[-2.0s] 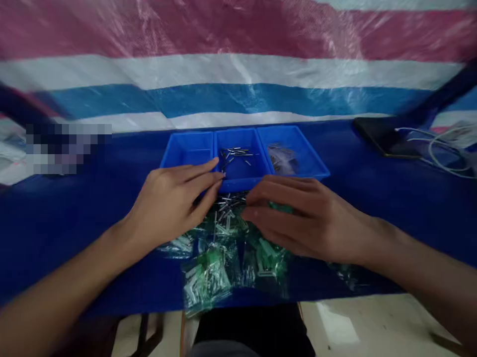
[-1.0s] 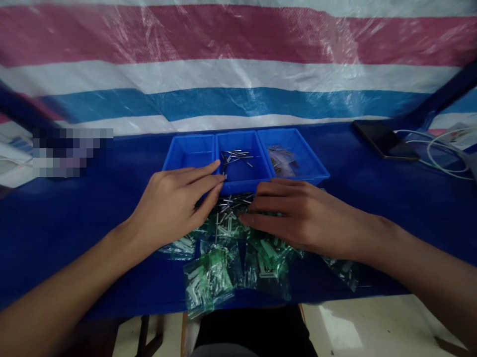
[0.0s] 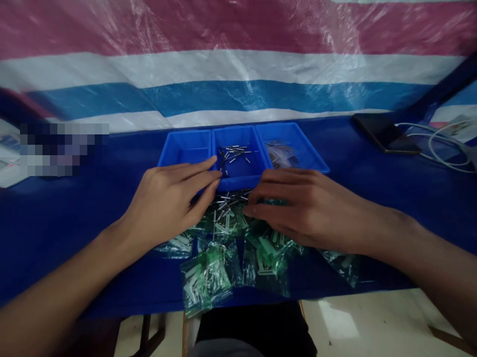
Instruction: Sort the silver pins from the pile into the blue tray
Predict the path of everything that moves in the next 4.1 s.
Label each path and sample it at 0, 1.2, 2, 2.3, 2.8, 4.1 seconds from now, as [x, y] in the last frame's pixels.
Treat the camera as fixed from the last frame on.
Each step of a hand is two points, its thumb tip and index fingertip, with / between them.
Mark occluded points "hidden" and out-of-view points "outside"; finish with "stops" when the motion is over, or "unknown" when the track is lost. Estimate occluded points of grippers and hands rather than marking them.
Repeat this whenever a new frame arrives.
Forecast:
left hand: [215, 180]/[223, 177] [209, 174]/[221, 175] [213, 176]/[225, 179] [214, 175]/[220, 180] [212, 175]/[220, 177] [206, 167]/[216, 172]
right hand: [259, 208]/[249, 218] [247, 212]/[238, 222] [254, 208]/[238, 221] [280, 159]/[276, 136] [224, 262]/[228, 247] [245, 224]/[229, 226]

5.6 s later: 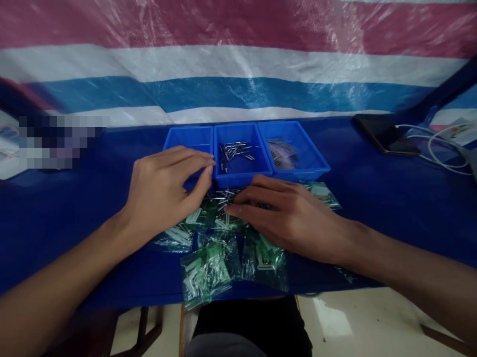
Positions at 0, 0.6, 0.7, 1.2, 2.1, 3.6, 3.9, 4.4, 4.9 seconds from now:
silver pin: [226, 211] [246, 194] [247, 200] [236, 164] [236, 164] hidden hidden hidden hidden
silver pin: hidden hidden hidden hidden hidden [243, 194] [253, 196] hidden hidden
right hand: [244, 208]/[227, 212] [246, 193]/[245, 201] [241, 198]/[249, 207] [265, 173]/[251, 177] [249, 203]/[246, 208] [248, 195]/[243, 203] [245, 208]/[257, 211] [248, 195]/[234, 197] [249, 196]/[230, 204]

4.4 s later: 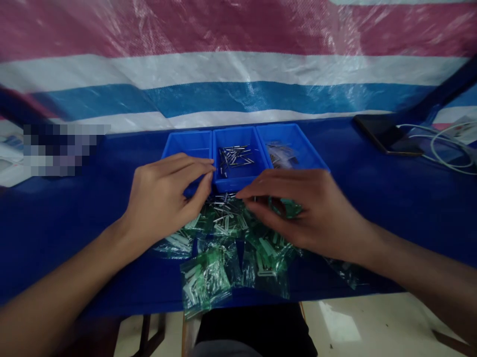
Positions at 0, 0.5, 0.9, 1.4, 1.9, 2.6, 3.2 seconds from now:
silver pin: hidden [232, 200] [251, 196] hidden hidden hidden hidden
silver pin: hidden hidden hidden hidden [228, 213] [229, 168] hidden
right hand: [246, 201]/[233, 203] [247, 202]/[229, 209] [251, 193]/[250, 200] [238, 224]/[223, 230] [241, 210]/[230, 218] [257, 177]/[241, 149] [254, 213]/[254, 225]

